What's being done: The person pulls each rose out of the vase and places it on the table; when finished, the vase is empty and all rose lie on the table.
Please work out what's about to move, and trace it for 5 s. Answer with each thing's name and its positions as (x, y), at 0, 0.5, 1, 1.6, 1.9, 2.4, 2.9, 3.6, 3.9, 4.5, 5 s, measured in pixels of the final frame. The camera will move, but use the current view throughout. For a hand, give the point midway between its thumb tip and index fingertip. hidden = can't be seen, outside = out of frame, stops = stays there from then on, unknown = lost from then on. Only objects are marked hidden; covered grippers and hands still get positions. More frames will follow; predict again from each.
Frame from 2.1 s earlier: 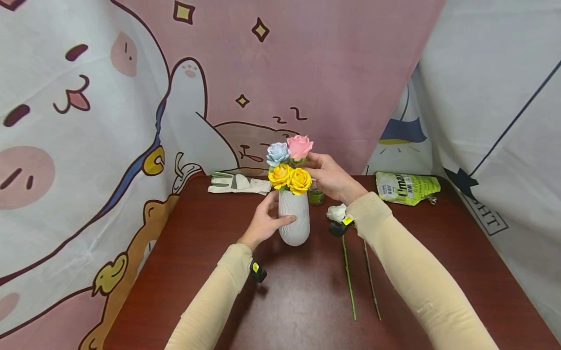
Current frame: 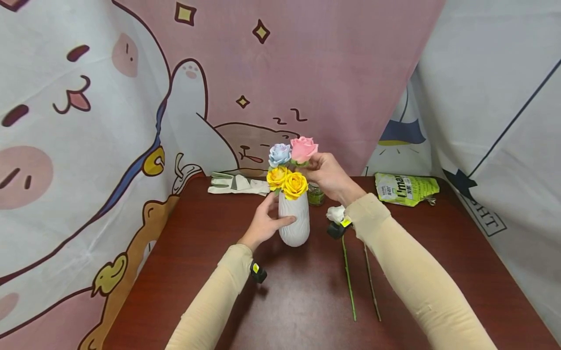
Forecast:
pink rose: (303, 150) (302, 146) (304, 142) (312, 131) (313, 128) (320, 118) (329, 111) (332, 105) (327, 112) (339, 110) (344, 101)
right hand: (301, 166) (299, 163) (302, 157) (308, 145) (310, 144) (316, 137) (323, 130) (325, 126) (318, 142) (326, 136) (330, 129)

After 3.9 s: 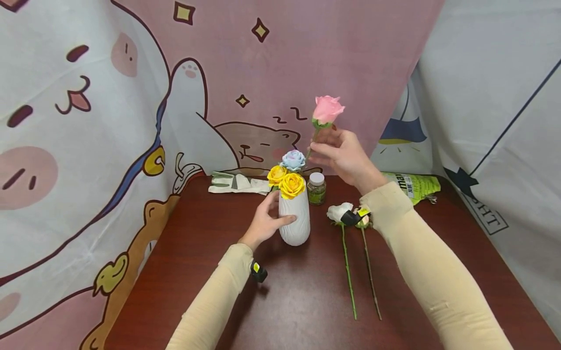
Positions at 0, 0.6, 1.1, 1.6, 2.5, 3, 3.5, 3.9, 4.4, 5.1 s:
pink rose: (327, 111) (338, 108) (343, 99) (353, 94) (394, 79) (408, 84) (422, 87) (421, 95) (414, 108) (395, 141)
right hand: (318, 141) (325, 135) (330, 127) (337, 122) (370, 106) (384, 105) (398, 106) (400, 113) (399, 128) (394, 163)

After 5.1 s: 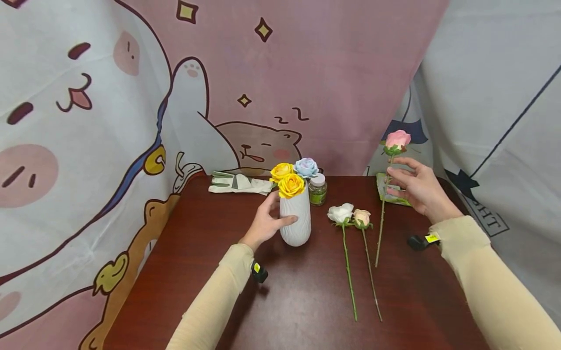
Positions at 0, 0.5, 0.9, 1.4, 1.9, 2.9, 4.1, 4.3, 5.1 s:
pink rose: (397, 142) (385, 175) (383, 197) (381, 209) (380, 212) hidden (379, 213) stops
right hand: (396, 165) (390, 199) (390, 218) (391, 230) (390, 234) (374, 206) (308, 178) (307, 179) (306, 173)

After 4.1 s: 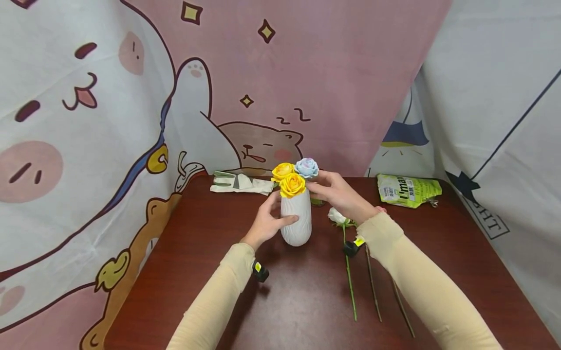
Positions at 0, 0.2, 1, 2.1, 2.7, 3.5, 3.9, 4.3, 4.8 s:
light blue rose: (307, 168) (307, 168) (309, 163) (322, 137) (344, 115) (401, 86) (418, 88) (420, 114) (415, 168)
right hand: (309, 178) (308, 179) (307, 173) (318, 151) (335, 136) (382, 107) (402, 111) (418, 136) (418, 189)

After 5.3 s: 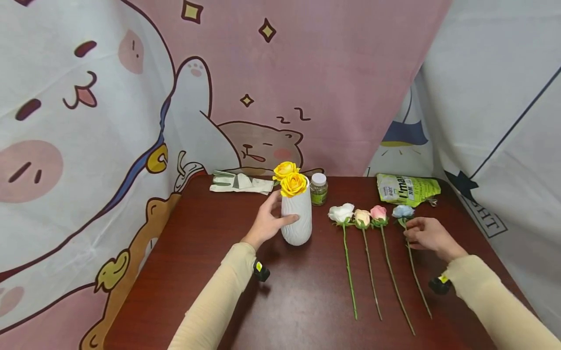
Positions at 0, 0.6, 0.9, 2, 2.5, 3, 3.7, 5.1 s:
yellow rose: (295, 185) (295, 185) (295, 185) (295, 185) (292, 184) (291, 182) (295, 177) (344, 128)
right hand: (414, 230) (415, 234) (417, 212) (312, 186) (299, 190) (297, 189) (299, 180) (337, 138)

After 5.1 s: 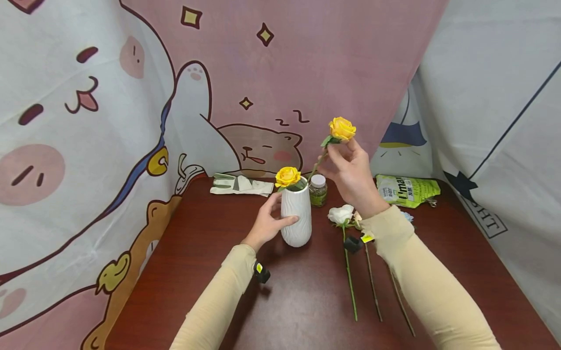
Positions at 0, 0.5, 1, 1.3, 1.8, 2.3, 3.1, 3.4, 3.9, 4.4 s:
yellow rose: (342, 129) (361, 116) (408, 101) (437, 100) (455, 123) (439, 172) (423, 218) stops
right hand: (335, 140) (349, 131) (391, 118) (420, 116) (446, 138) unknown

